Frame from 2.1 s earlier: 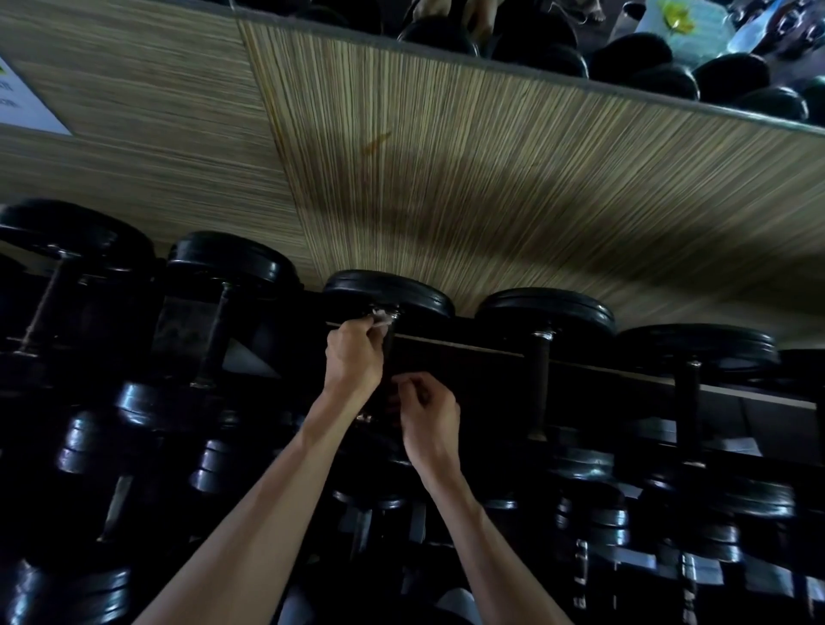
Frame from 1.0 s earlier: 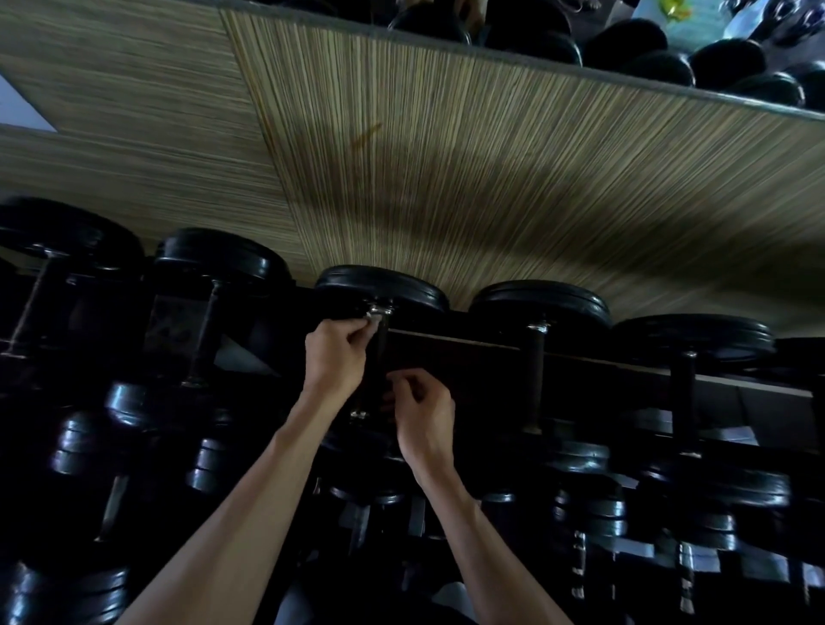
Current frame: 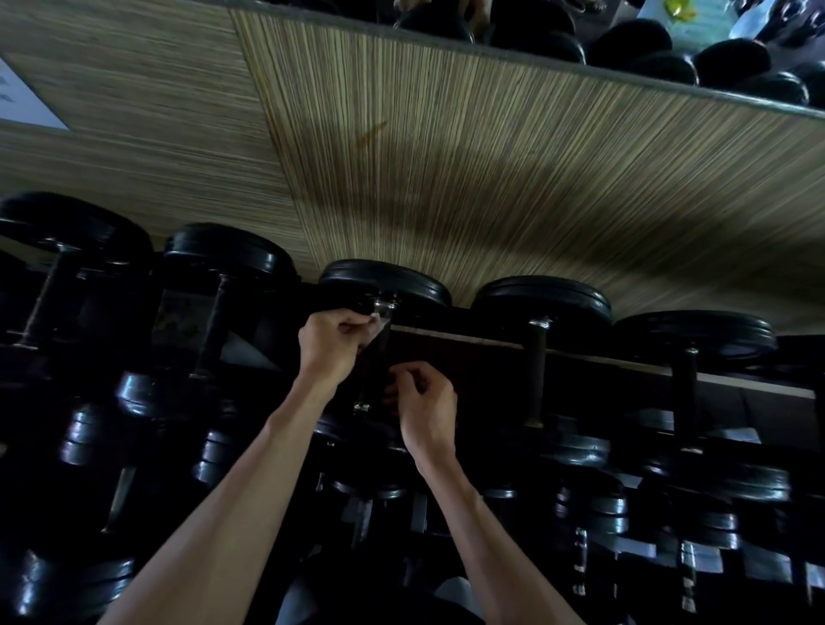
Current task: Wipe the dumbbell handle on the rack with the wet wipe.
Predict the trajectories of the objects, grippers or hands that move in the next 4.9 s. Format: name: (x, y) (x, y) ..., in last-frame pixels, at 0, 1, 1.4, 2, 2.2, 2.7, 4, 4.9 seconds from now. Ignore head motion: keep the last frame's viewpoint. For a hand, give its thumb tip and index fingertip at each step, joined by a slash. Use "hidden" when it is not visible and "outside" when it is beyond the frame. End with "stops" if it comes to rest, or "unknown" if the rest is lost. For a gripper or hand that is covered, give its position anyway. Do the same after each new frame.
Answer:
small white wet wipe: (378, 322) (362, 347) (362, 356) (359, 373) (362, 384) (358, 387) (364, 398) (284, 387)
left hand: (377, 328)/(374, 322) (361, 345)/(357, 346) (355, 358)/(356, 358) (362, 372)/(358, 372) (361, 382)/(356, 384) (358, 381)/(356, 381) (350, 393)/(352, 390) (180, 390)/(189, 376)
right hand: (403, 372)/(387, 373) (405, 372)/(388, 374) (403, 372)/(387, 373) (413, 406)/(387, 409) (413, 408)/(387, 413) (414, 412)/(389, 418) (372, 410)/(372, 378) (291, 377)/(293, 384)

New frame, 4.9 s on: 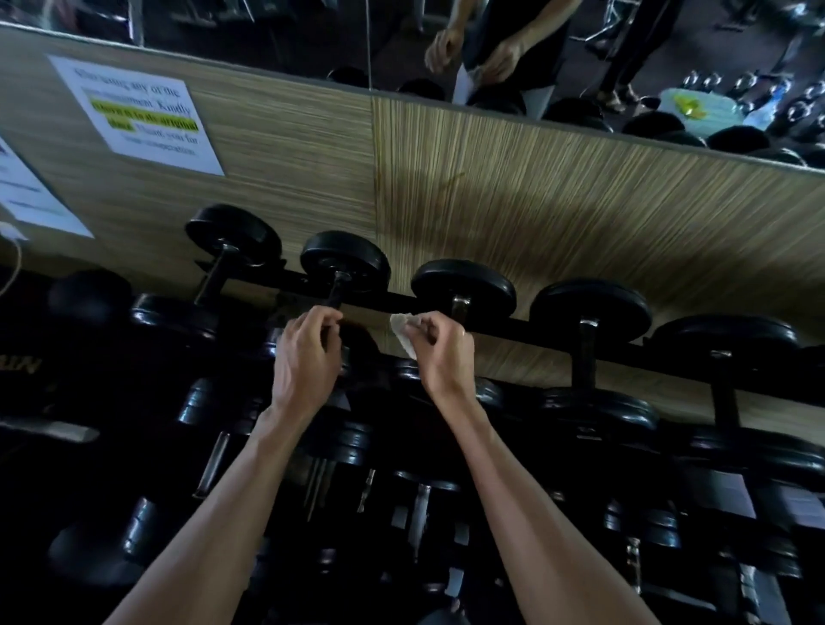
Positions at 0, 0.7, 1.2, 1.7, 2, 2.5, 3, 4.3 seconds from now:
small white wet wipe: (404, 331) (335, 314) (334, 321) (334, 323) (335, 322) (336, 314) (339, 308) (344, 277)
left hand: (332, 326)/(338, 318) (291, 311)/(297, 310) (284, 310)/(302, 311) stops
right hand: (411, 323)/(410, 331) (339, 296)/(344, 312) (339, 318)/(334, 331) (332, 325)/(326, 337) (336, 322)/(332, 336) (340, 312)/(333, 326) (343, 307)/(333, 319) (349, 280)/(335, 278)

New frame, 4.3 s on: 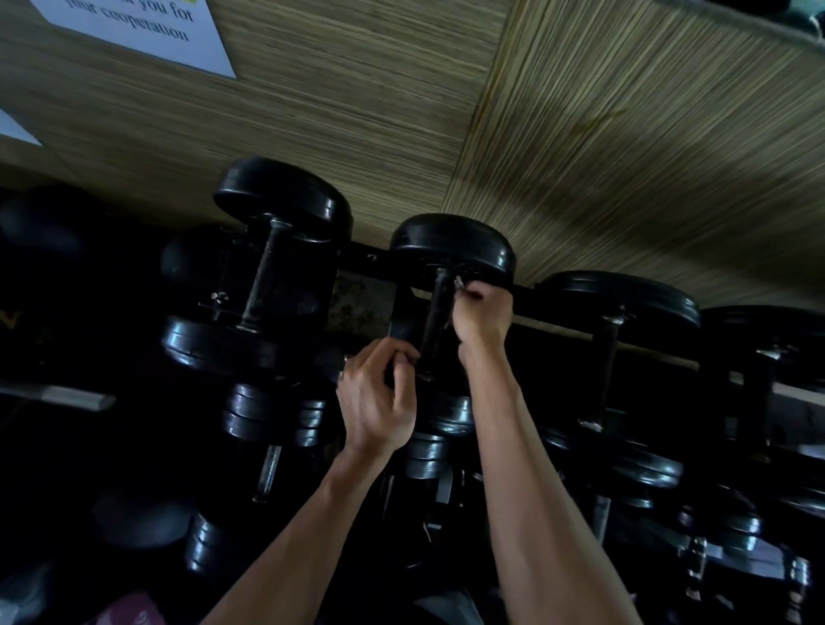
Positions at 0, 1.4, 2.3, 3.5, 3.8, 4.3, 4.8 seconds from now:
small white wet wipe: (459, 285) (449, 308) (439, 346) (435, 275) (441, 277) (435, 274) (442, 282)
left hand: (393, 357)/(415, 358) (395, 355)/(415, 359) (394, 355)/(416, 357) (432, 283)/(436, 285) (436, 282)/(442, 290) (436, 273)/(441, 279) (438, 285)/(441, 294)
right hand: (461, 284)/(451, 290) (463, 319)/(441, 330) (444, 340)/(435, 355) (473, 350)/(453, 355) stops

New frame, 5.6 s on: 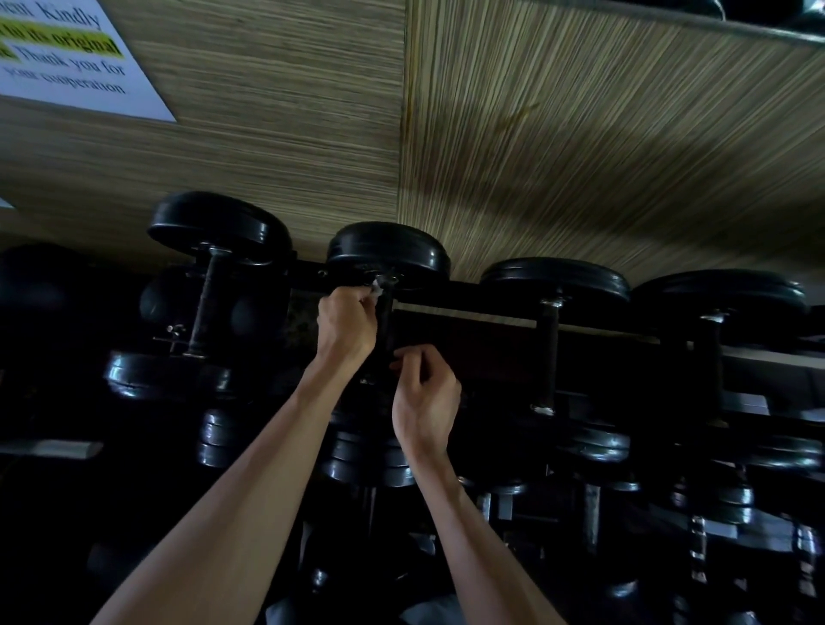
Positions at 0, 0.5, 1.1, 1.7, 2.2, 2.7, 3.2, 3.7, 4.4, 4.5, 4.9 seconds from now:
small white wet wipe: (376, 289) (372, 311) (369, 331) (367, 346) (365, 353) (275, 365) (220, 330) (217, 326) (179, 314) (190, 312) (193, 316)
left hand: (372, 289)/(377, 286) (372, 310)/(379, 328) (361, 335)/(375, 336) (372, 342)/(377, 351) (354, 352)/(368, 353) (257, 361)/(260, 350) (133, 320)/(156, 309) (125, 327)/(155, 316) stops
right hand: (415, 350)/(391, 360) (418, 349)/(392, 359) (417, 351)/(393, 358) (415, 356)/(393, 361) (414, 365)/(391, 375) (289, 367)/(299, 363) (222, 319)/(227, 344) (212, 327)/(204, 346) (185, 311)/(181, 341) (206, 305)/(188, 324) (203, 306)/(197, 331)

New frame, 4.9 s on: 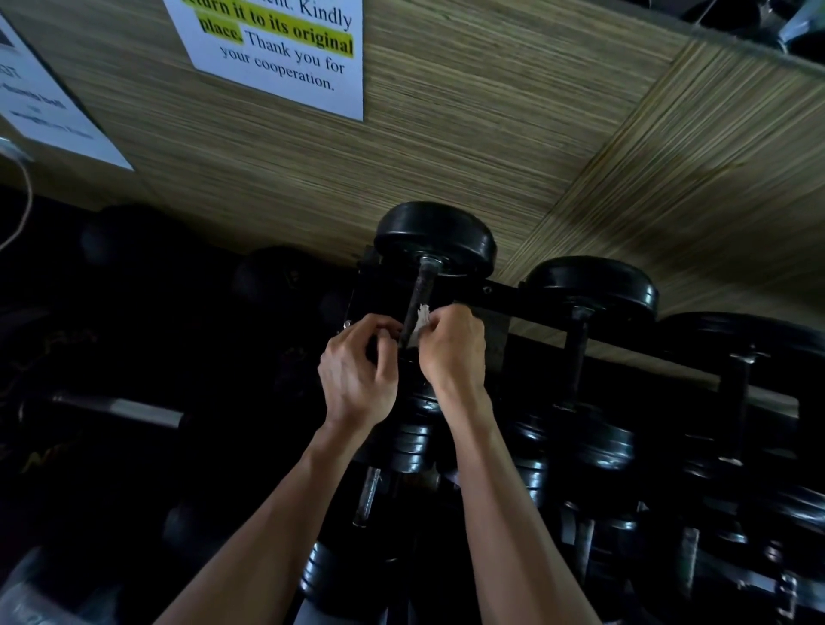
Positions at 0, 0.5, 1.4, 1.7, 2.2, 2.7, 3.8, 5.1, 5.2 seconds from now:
small white wet wipe: (420, 323) (427, 325) (427, 317) (427, 314) (437, 294) (436, 289) (425, 315) (429, 263) (426, 262)
left hand: (378, 330)/(399, 327) (379, 329)/(401, 326) (378, 329)/(400, 328) (378, 331)/(400, 329) (378, 330)/(400, 331) (377, 330)/(399, 330) (397, 330)/(403, 303) (427, 264)/(427, 282) (424, 260)/(422, 275)
right hand: (429, 315)/(424, 340) (421, 323)/(427, 354) (432, 313)/(424, 336) (433, 310)/(425, 335) (449, 297)/(437, 312) (449, 295)/(429, 310) (434, 308)/(427, 303) (457, 343)/(434, 335) (457, 343)/(435, 334)

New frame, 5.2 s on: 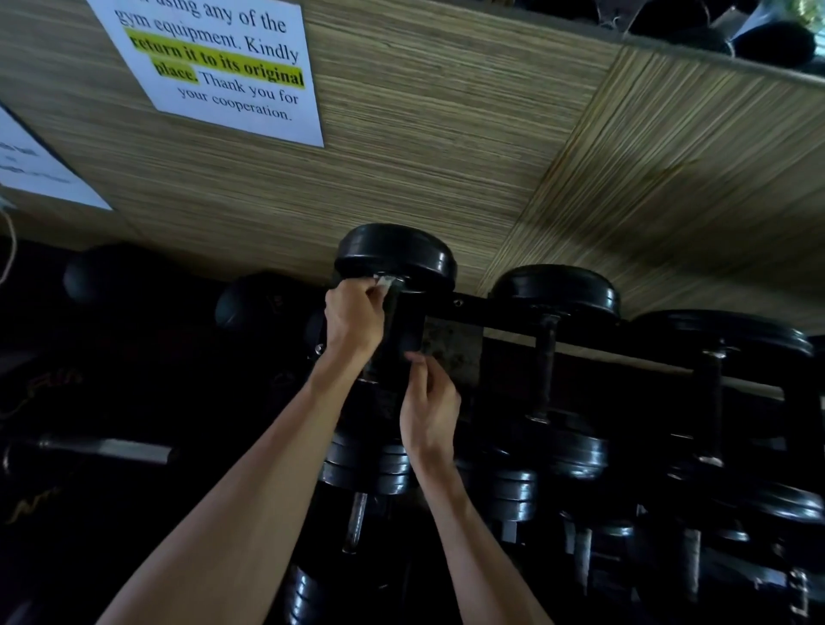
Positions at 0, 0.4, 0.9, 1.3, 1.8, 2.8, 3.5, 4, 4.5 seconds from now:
small white wet wipe: (385, 282) (383, 289) (380, 300) (376, 305) (376, 324) (370, 346) (363, 353) (362, 354) (386, 379)
left hand: (383, 281)/(383, 295) (380, 294)/(384, 298) (379, 299)/(381, 317) (366, 311)/(370, 334) (370, 330)/(369, 356) (377, 345)/(376, 350) (372, 352)/(374, 360) (362, 352)/(368, 358) (365, 379)/(377, 358)
right hand: (420, 361)/(398, 353) (420, 363)/(400, 351) (419, 364)/(396, 356) (422, 368)/(398, 363) (421, 368)/(394, 366) (420, 371)/(394, 369) (419, 370)/(393, 369) (420, 370)/(393, 368) (380, 390)/(382, 366)

